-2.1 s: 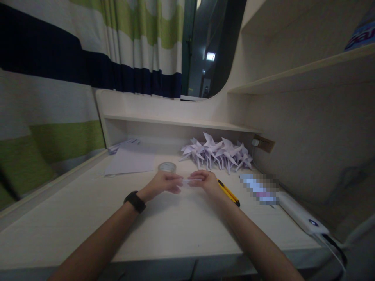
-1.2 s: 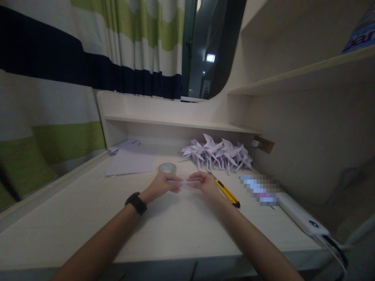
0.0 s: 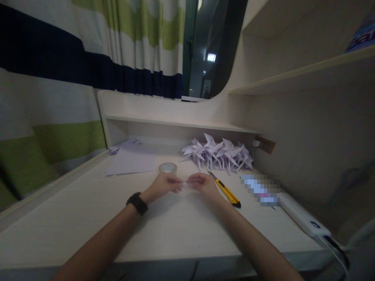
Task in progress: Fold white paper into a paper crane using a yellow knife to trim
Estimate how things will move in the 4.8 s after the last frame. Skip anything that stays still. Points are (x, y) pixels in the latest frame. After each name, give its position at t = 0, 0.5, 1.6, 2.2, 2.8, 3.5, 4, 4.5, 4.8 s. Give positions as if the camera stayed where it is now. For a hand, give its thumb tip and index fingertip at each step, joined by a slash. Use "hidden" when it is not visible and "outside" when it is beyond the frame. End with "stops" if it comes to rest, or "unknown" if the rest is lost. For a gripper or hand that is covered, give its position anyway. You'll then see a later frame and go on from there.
right hand: (188, 186)/(189, 180) (188, 186)/(190, 179) (185, 190)/(187, 189) (186, 189)/(186, 187) (186, 189)/(187, 182) (185, 188)/(188, 188) stops

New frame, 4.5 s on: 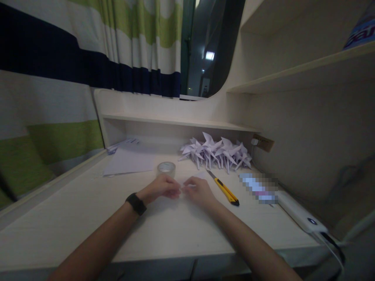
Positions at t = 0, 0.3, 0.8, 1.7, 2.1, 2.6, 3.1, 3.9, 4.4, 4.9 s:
right hand: (184, 187)/(184, 187) (184, 188)/(185, 188) (183, 189)/(185, 189) (182, 189)/(182, 194) (183, 189)/(184, 193) (184, 191)/(183, 193) (188, 186)/(187, 187) (186, 185)/(184, 182) (186, 185)/(184, 186) (187, 187)/(184, 187)

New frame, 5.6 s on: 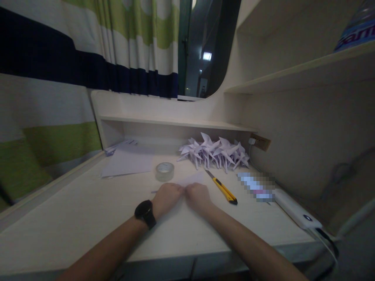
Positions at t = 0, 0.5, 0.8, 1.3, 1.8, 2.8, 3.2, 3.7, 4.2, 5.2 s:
left hand: (180, 193)/(180, 194) (180, 195)/(180, 196) (179, 194)/(179, 196) (179, 194)/(179, 196) (178, 194)/(179, 197) (178, 190)/(182, 192) (174, 187)/(180, 191) (178, 189)/(180, 192) (175, 191)/(178, 193) (174, 193)/(178, 195)

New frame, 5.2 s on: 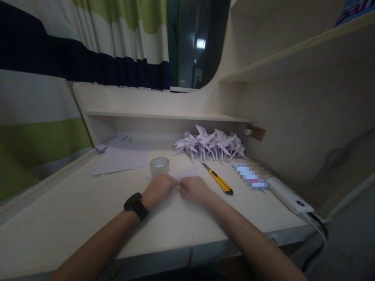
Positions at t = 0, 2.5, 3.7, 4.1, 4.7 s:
left hand: (169, 188)/(174, 190) (176, 185)/(179, 186) (181, 187)/(181, 190) (180, 191)/(181, 195) (176, 171)/(178, 166)
right hand: (181, 188)/(183, 189) (179, 183)/(183, 181) (226, 183)/(230, 182) (223, 185)/(228, 187) (225, 187)/(222, 179)

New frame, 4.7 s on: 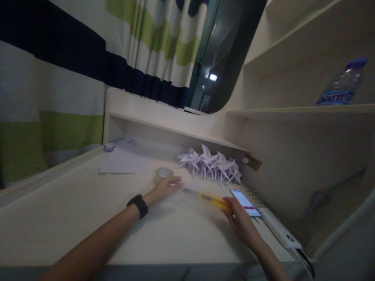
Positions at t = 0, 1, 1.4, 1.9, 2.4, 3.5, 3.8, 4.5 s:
yellow utility knife: (216, 202) (217, 193) (217, 192) (221, 194) (219, 197) stops
small white paper strip: hidden (188, 195) (189, 195) (185, 204) stops
left hand: (183, 184)/(183, 180) (190, 198)/(189, 200) (188, 198)/(188, 200) (183, 207)/(183, 213) (184, 206)/(185, 212) (182, 205)/(184, 211) (183, 205)/(183, 210) (181, 203)/(181, 207)
right hand: (225, 209)/(223, 200) (193, 194)/(191, 194) (199, 196)/(195, 191) (205, 197)/(203, 193) (202, 200)/(201, 198) (200, 203)/(199, 200) stops

